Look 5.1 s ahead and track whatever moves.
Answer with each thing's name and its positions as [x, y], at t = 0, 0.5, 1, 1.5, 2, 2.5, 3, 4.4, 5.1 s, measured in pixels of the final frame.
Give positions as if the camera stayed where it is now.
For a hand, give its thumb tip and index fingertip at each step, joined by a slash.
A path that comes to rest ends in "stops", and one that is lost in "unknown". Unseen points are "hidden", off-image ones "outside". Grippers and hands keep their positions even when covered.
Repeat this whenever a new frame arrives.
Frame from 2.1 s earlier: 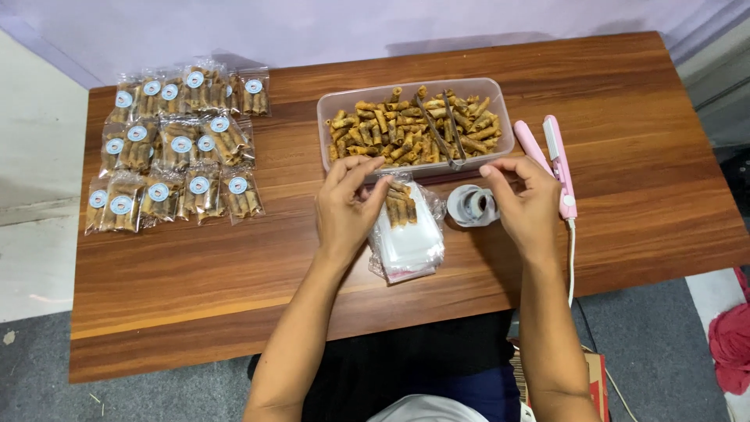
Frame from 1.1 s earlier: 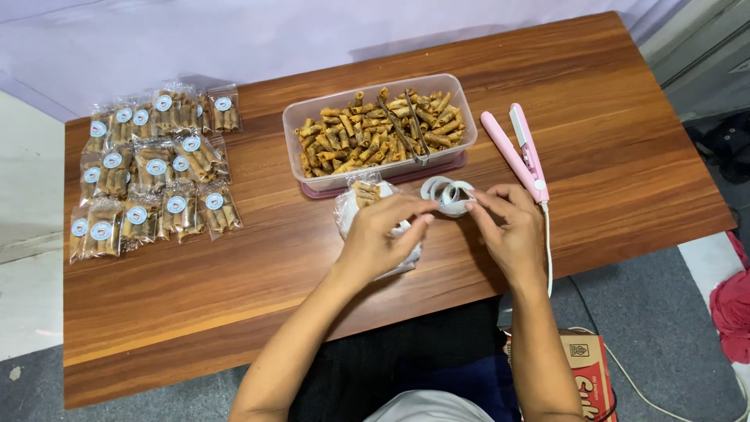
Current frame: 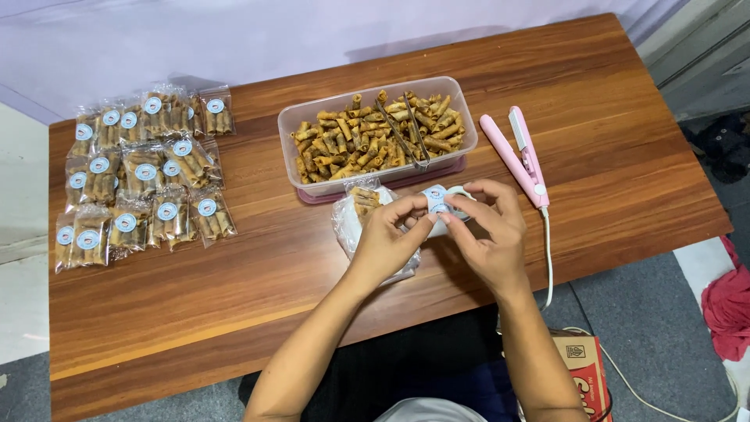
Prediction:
roll of sticker labels: [446, 206] [430, 201] [426, 193] [422, 189] [419, 193] [418, 196] [420, 197] [424, 208] [424, 208]
round blue sticker: [438, 209] [421, 185] [417, 169] [412, 170] [414, 169] [416, 171] [415, 172] [455, 167] [403, 179]
left hand: [436, 217]/[441, 203] [419, 196]/[427, 193] [412, 176]/[417, 170] [408, 177]/[414, 172] [411, 179]/[414, 174] [408, 181]/[415, 176] [406, 180]/[410, 172] [415, 197]/[409, 200] [363, 202]/[350, 197]
right hand: [443, 210]/[449, 196] [428, 192]/[429, 185] [422, 176]/[422, 178] [419, 176]/[424, 167] [419, 179]/[425, 173] [419, 180]/[417, 179] [424, 182]/[423, 178] [460, 167]/[467, 170] [400, 178]/[403, 176]

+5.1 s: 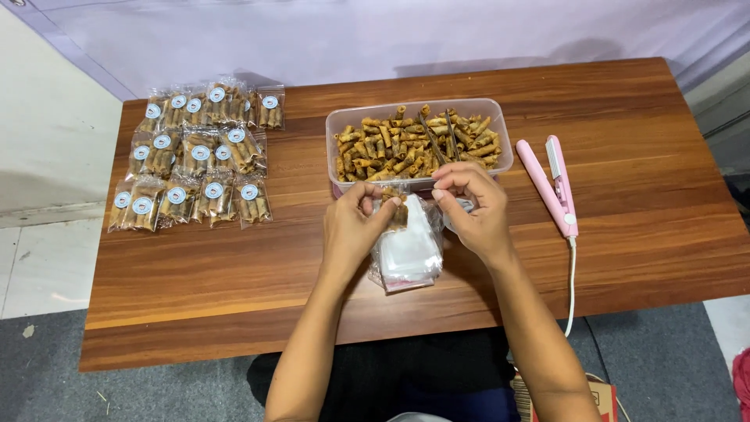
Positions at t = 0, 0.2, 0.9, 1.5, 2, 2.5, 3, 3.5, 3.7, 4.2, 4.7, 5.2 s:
clear packet of fried rolls: [395, 210] [393, 181] [396, 177] [396, 177] [397, 176] [398, 174] [397, 175] [400, 177] [402, 178] [396, 183] stops
round blue sticker: [437, 188] [421, 173] [397, 169] [395, 167] [395, 167] [394, 173] [393, 169] [397, 167] [399, 169] [395, 175] stops
left hand: [395, 206]/[382, 201] [402, 190]/[390, 181] [397, 174]/[397, 158] [398, 180]/[398, 155] [401, 179]/[396, 156] [401, 177]/[398, 159] [400, 175]/[397, 154] [407, 180]/[401, 161] [406, 179]/[400, 160] [402, 176]/[402, 163] stops
right hand: [435, 186]/[438, 185] [429, 169]/[429, 168] [411, 167]/[412, 145] [410, 165]/[424, 158] [406, 164]/[420, 162] [400, 167]/[421, 161] [400, 170]/[415, 160] [410, 161]/[411, 165] [421, 156]/[409, 161] [409, 169]/[406, 174] [411, 170]/[406, 177] [418, 163]/[403, 167]

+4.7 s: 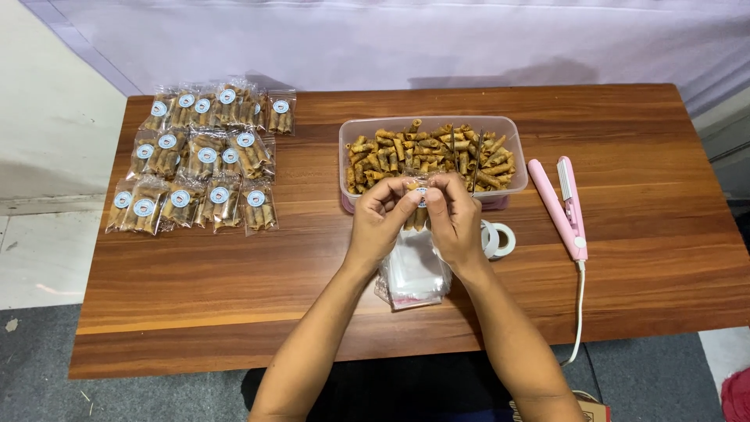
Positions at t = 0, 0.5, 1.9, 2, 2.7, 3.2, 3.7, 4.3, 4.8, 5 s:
clear packet of fried rolls: [420, 204] [421, 202] [390, 183] [377, 178] [274, 114] [270, 103] [265, 102] [268, 114] stops
round blue sticker: [422, 196] [421, 194] [389, 176] [375, 171] [272, 105] stops
left hand: [423, 194]/[421, 183] [422, 189]/[419, 180] [386, 178]/[376, 158] [370, 170]/[358, 152] [284, 136]/[274, 113] [276, 123]/[273, 119] [268, 124]/[269, 120] [354, 198]/[361, 185] [426, 271]/[432, 264] [423, 274]/[426, 266]
right hand: [433, 188]/[426, 194] [440, 180]/[422, 182] [390, 194]/[413, 163] [376, 198]/[391, 168] [282, 125]/[290, 104] [279, 111]/[284, 96] [281, 107]/[286, 88] [358, 168]/[357, 166] [439, 253]/[435, 247] [436, 259]/[430, 253]

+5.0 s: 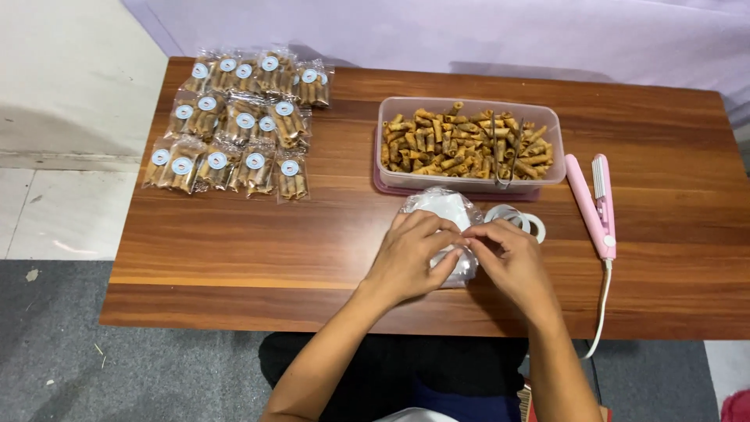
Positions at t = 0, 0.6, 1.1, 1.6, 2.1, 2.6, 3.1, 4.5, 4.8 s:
small clear plastic bag: [445, 234] [449, 236] [449, 236] [462, 228] [456, 158] [457, 150] [440, 157] [423, 149] [418, 143]
left hand: [457, 254]/[460, 246] [446, 244]/[449, 239] [449, 233]/[452, 231] [447, 228]/[457, 214] [456, 139]/[454, 124] [436, 142]/[432, 126] [422, 153]/[420, 150] [400, 150]/[400, 148] [392, 149]/[392, 147]
right hand: [469, 240]/[463, 234] [459, 242]/[456, 234] [463, 244]/[459, 233] [478, 214]/[479, 207] [460, 163]/[475, 107] [475, 141]/[473, 131] [464, 152]/[462, 151] [489, 189]/[518, 167] [500, 183]/[511, 181]

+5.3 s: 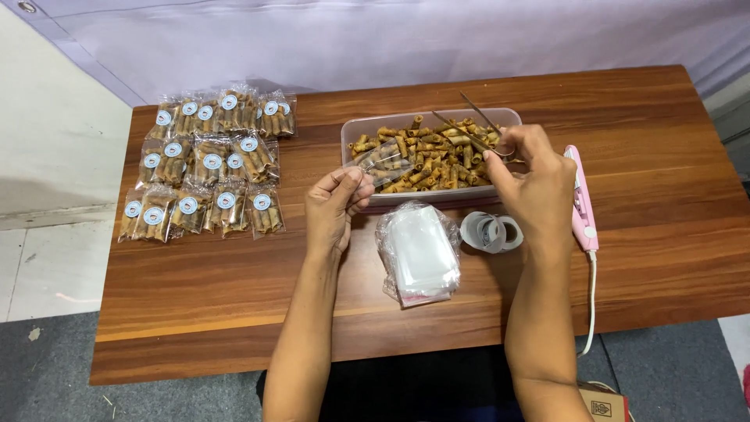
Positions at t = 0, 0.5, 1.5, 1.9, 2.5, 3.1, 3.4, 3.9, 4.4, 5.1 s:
metal tongs: [480, 129] [465, 139] [449, 140] [460, 139] [461, 140] [459, 139] [455, 141] [475, 138] stops
right hand: [488, 154]/[502, 144] [497, 131]/[502, 115] [483, 132]/[487, 117] [499, 128]/[501, 115] [495, 130]/[497, 117] [491, 130]/[493, 116] [487, 131]/[489, 118] [511, 128]/[513, 117] [509, 125]/[511, 116] [499, 129]/[502, 119]

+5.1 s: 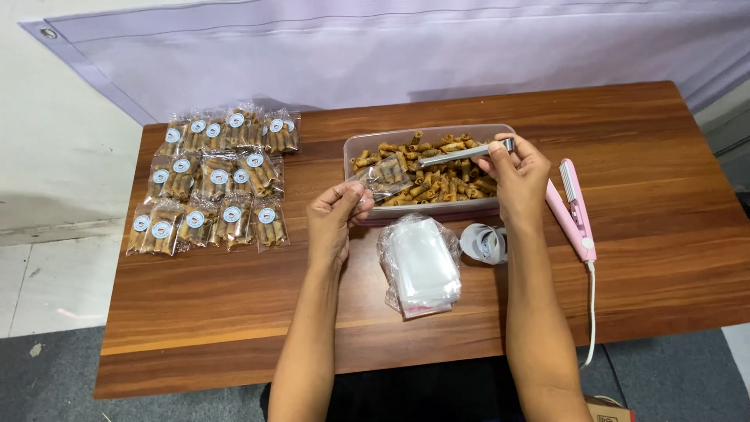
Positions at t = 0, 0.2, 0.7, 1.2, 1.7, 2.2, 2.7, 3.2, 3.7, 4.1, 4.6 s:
small clear plastic bag: [382, 179] [382, 179] [382, 182] [380, 180] [383, 181] [385, 181] [389, 187] [396, 192] [395, 186] [396, 187] [388, 180]
metal tongs: [466, 154] [468, 154] [475, 151] [472, 151] [469, 151] [461, 156] [437, 170] [426, 182] [431, 176] [428, 178] [458, 156]
small fried spring roll: hidden hidden [438, 158] [434, 159] [430, 160] [418, 167] [393, 189] [382, 205] [379, 201] [378, 203] [374, 198]
left hand: [359, 187]/[358, 182] [359, 187]/[358, 182] [360, 186]/[359, 183] [356, 185]/[359, 184] [359, 188]/[361, 183] [362, 190]/[361, 182] [366, 192]/[363, 179] [377, 195]/[374, 183] [372, 193]/[369, 181] [374, 193]/[372, 183] [365, 190]/[363, 179]
right hand: [495, 145]/[498, 136] [498, 145]/[501, 136] [510, 142]/[507, 136] [508, 143]/[504, 136] [506, 143]/[500, 138] [496, 145]/[492, 140] [471, 153]/[469, 145] [457, 164]/[455, 152] [465, 157]/[462, 146] [459, 159]/[457, 147] [498, 145]/[495, 135]

